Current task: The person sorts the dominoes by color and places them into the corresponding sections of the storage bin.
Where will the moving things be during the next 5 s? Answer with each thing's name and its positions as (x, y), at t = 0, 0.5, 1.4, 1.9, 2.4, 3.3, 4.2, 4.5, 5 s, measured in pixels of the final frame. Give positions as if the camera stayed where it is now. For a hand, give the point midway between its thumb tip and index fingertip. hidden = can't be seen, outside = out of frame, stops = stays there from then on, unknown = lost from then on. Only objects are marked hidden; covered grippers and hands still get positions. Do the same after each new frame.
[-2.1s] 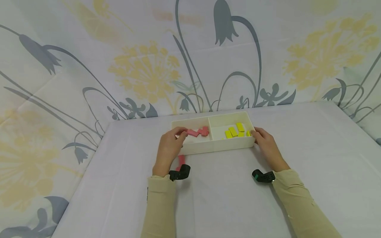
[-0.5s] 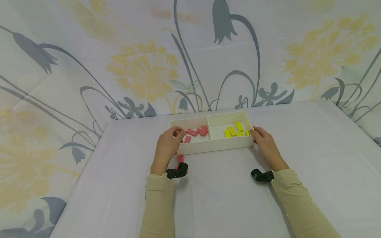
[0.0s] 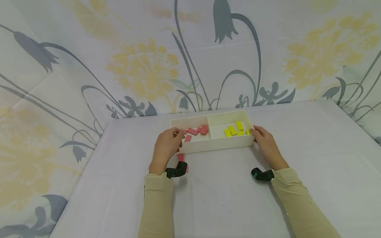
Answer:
pink domino: (186, 170) (186, 170) (186, 170) (186, 170) (186, 170) (195, 170) (198, 171) (195, 162) (192, 149)
pink domino: (181, 158) (181, 158) (181, 158) (181, 158) (181, 158) (197, 157) stops
left hand: (186, 134) (189, 137) (186, 145) (184, 152) (179, 160) (195, 165) (198, 167) (198, 162) (199, 153)

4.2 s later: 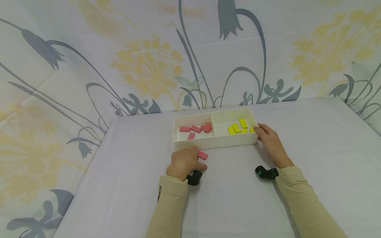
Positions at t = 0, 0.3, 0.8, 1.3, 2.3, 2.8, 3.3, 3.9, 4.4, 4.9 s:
pink domino: (201, 168) (199, 160) (196, 147) (193, 135) (186, 127) (186, 129) (186, 130) (186, 134) stops
left hand: (202, 164) (201, 160) (202, 151) (193, 136) (186, 130) (187, 130) (187, 129) (187, 128) (187, 128) (197, 138)

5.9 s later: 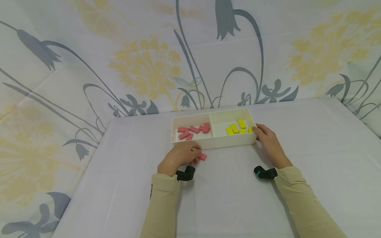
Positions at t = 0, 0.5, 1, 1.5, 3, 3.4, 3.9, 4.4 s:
pink domino: (201, 156) (201, 158) (200, 162) (201, 165) (200, 163) (199, 163) (201, 158) (202, 154)
left hand: (202, 153) (202, 156) (203, 157) (202, 160) (203, 158) (202, 157) (203, 152) (205, 150)

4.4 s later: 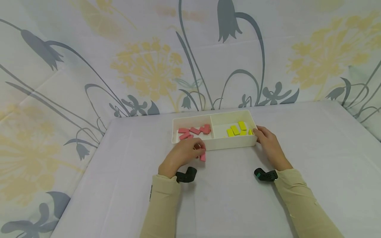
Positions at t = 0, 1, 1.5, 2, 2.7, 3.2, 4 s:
pink domino: (202, 155) (201, 142) (202, 135) (202, 135) (203, 131) (200, 138) (200, 138)
left hand: (206, 151) (202, 138) (200, 133) (199, 132) (199, 131) (198, 131) (194, 131)

